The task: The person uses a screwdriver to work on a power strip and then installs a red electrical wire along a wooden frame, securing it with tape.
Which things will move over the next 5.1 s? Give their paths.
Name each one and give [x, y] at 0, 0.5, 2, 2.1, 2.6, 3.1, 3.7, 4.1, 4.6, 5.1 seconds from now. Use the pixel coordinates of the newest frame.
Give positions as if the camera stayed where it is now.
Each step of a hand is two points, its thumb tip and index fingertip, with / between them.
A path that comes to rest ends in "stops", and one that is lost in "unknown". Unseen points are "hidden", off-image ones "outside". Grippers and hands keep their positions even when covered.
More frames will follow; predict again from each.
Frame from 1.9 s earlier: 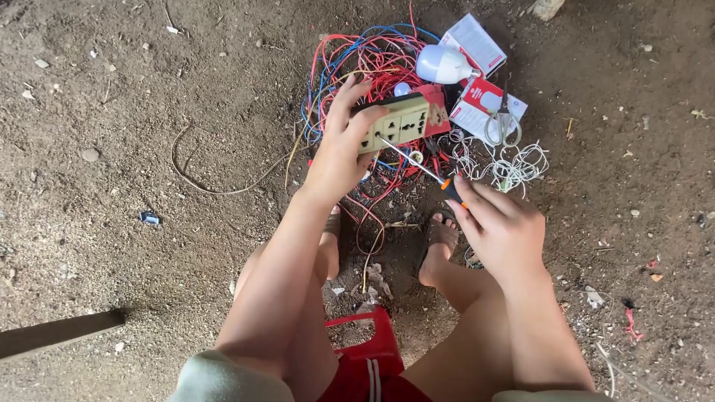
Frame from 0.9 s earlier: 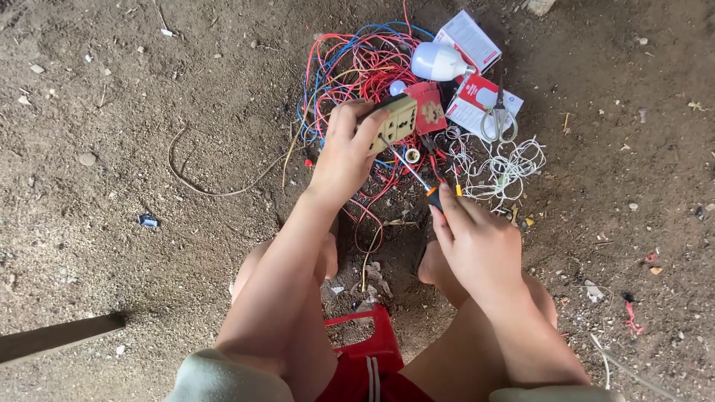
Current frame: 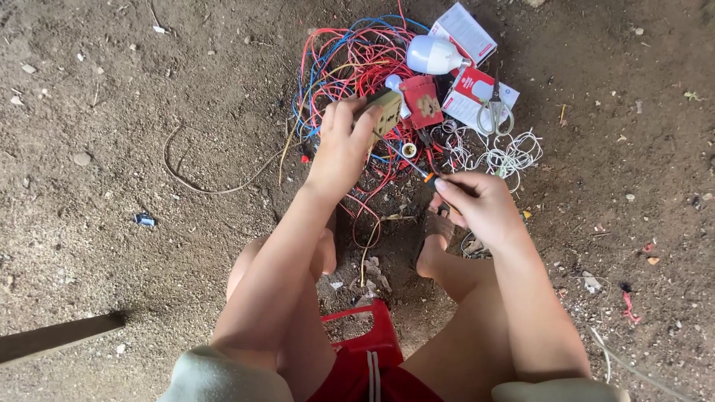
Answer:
cream power strip: [373, 118] [373, 113] [376, 128] [375, 131] [374, 127] [374, 133] [376, 133] [373, 140] stops
left hand: [367, 126]/[377, 111] [366, 125]/[369, 100] [362, 142]/[381, 120] [358, 144]/[378, 123] [363, 146]/[375, 116] [361, 153]/[373, 119] [363, 151]/[377, 120] [354, 150]/[377, 127] [350, 152]/[373, 129] [360, 165]/[377, 128]
right hand: [438, 184]/[433, 184] [435, 184]/[422, 197] [439, 195]/[441, 186] [440, 194]/[438, 190] [438, 180]/[432, 202] [438, 191]/[441, 179] [441, 191]/[445, 178] [431, 196]/[440, 185] [430, 194]/[434, 184] [438, 193]/[444, 180]

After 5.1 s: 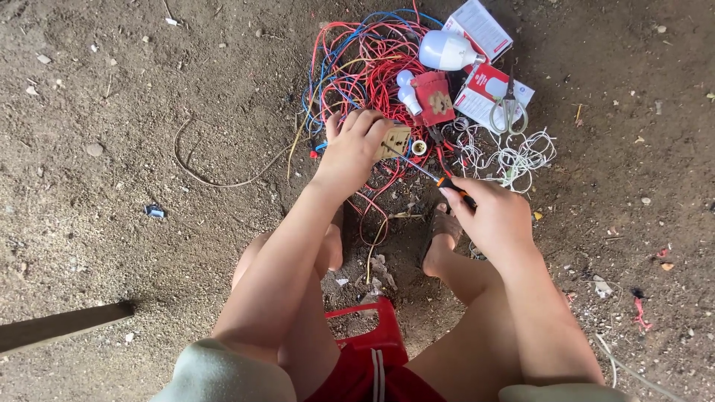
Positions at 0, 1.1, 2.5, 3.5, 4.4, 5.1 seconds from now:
cream power strip: [384, 142] [387, 138] [388, 131] [383, 118] [392, 125] [377, 124]
left hand: [368, 162]/[387, 126] [375, 160]/[390, 121] [378, 143]/[391, 122] [381, 136]/[379, 102] [380, 146]/[390, 112] [367, 135]/[379, 112]
right hand: [448, 194]/[454, 181] [447, 198]/[458, 184] [438, 200]/[449, 190] [452, 191]/[453, 187] [454, 203]/[458, 186] [441, 189]/[435, 189]

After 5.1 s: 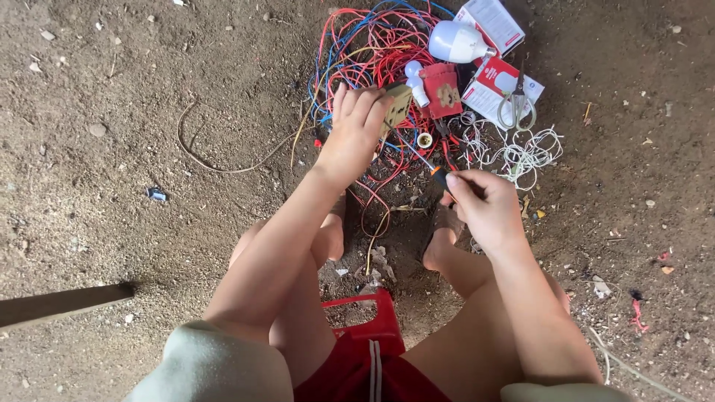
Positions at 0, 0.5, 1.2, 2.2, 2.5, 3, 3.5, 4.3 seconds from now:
cream power strip: [387, 112] [392, 101] [394, 97] [398, 91] [405, 91] [422, 99] [395, 114] [396, 119]
orange and black screwdriver: [436, 171] [436, 170] [503, 167] [468, 184] [467, 185] [461, 193] [431, 195] [438, 180]
left hand: [376, 123]/[389, 99] [381, 120]/[390, 84] [393, 130]/[365, 90] [384, 116]/[376, 86] [385, 116]/[393, 94] [406, 119]/[419, 101] [388, 128]/[397, 115] [388, 126]/[397, 113]
right hand: [449, 179]/[443, 179] [459, 174]/[440, 190] [517, 213]/[523, 178] [497, 213]/[503, 194] [491, 215]/[488, 189] [478, 207]/[451, 218] [432, 210]/[418, 206] [442, 187]/[438, 172]

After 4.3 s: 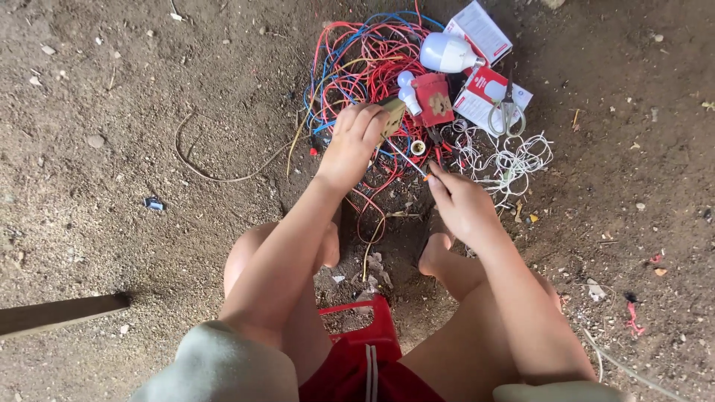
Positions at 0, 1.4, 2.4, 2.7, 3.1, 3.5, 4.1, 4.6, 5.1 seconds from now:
cream power strip: [384, 121] [384, 131] [399, 109] [403, 110] [406, 111] [399, 113] [389, 121] [385, 121] [389, 109]
orange and black screwdriver: [426, 178] [436, 172] [433, 190] [435, 191] [436, 192] [427, 195] [431, 181] [428, 165] [447, 168]
left hand: [377, 127]/[385, 114] [375, 149]/[383, 118] [395, 131]/[385, 98] [398, 130]/[390, 100] [397, 125]/[394, 104] [388, 125]/[393, 113] [378, 129]/[384, 119] [375, 133]/[379, 113] [386, 128]/[381, 99]
right hand: [430, 184]/[426, 171] [447, 176]/[442, 163] [442, 203]/[423, 193] [443, 201]/[423, 190] [445, 200]/[422, 195] [432, 204]/[416, 195] [437, 194]/[430, 168] [437, 179]/[425, 158] [453, 180]/[448, 155]

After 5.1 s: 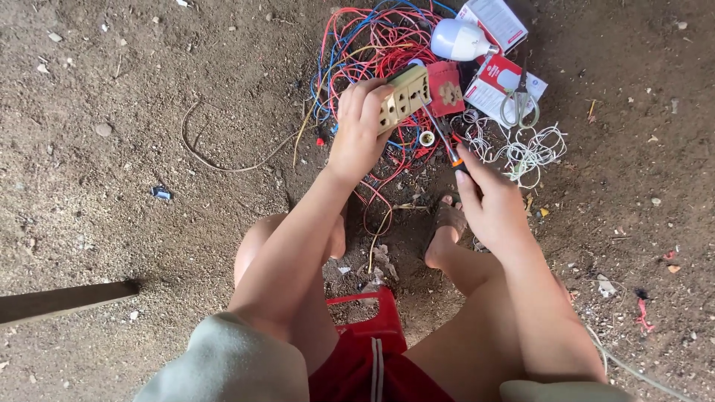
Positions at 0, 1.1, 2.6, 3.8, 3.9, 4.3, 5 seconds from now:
cream power strip: [398, 99] [409, 98] [389, 114] [352, 109] [351, 107] [349, 116] [347, 135]
orange and black screwdriver: [457, 162] [440, 176] [511, 122] [488, 176] [486, 175] [470, 158] [461, 156]
left hand: [394, 120]/[390, 89] [394, 110]/[405, 95] [396, 112]/[368, 117] [363, 114]/[348, 96] [360, 114]/[343, 97] [357, 123]/[343, 106] [348, 143]/[345, 124]
right hand: [464, 175]/[459, 148] [444, 189]/[438, 166] [507, 141]/[514, 114] [483, 181]/[489, 184] [485, 179]/[490, 182] [467, 162]/[470, 165] [458, 162]/[464, 162]

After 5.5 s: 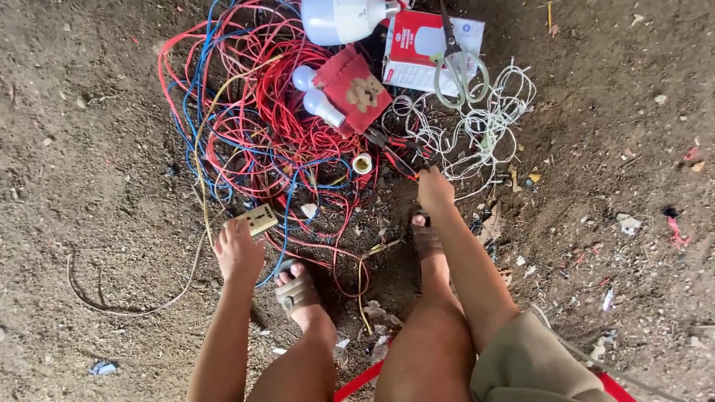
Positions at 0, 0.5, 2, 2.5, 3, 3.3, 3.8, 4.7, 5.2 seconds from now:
orange and black screwdriver: [417, 178] [414, 175] [439, 179] [439, 179] [439, 179] [439, 179] [439, 179] hidden hidden
left hand: [262, 241]/[244, 224] [258, 243]/[253, 244] unknown
right hand: [419, 194]/[424, 181] [423, 189]/[419, 174] [444, 281]/[453, 271] [535, 131]/[532, 148] outside unknown

